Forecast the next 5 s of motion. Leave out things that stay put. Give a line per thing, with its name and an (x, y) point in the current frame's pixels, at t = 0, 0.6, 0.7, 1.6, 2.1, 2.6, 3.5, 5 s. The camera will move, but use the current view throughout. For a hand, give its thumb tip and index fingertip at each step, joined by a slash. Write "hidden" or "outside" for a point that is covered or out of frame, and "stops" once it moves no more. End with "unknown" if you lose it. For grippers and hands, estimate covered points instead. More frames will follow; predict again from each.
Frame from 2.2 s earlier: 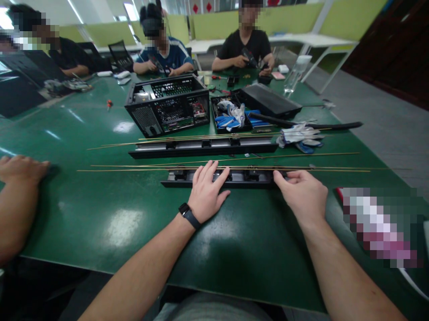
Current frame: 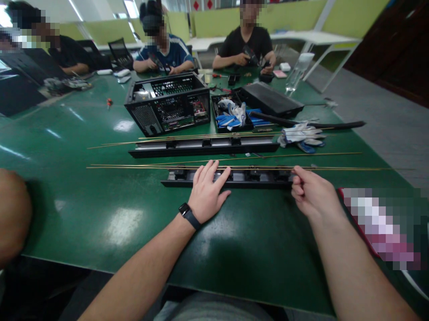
left hand: (224, 189)/(230, 169) (224, 181)/(230, 170) (224, 178)/(230, 171) (222, 175)/(228, 170) (223, 183)/(227, 170) stops

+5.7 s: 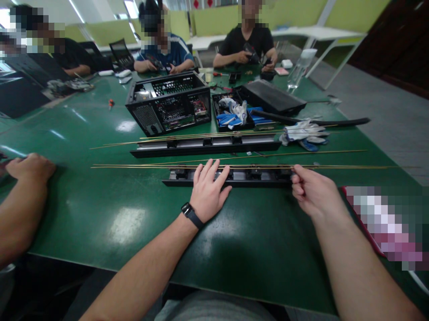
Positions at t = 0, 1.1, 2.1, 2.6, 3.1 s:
left hand: (225, 184)/(230, 167) (226, 175)/(231, 165) (226, 180)/(229, 165) stops

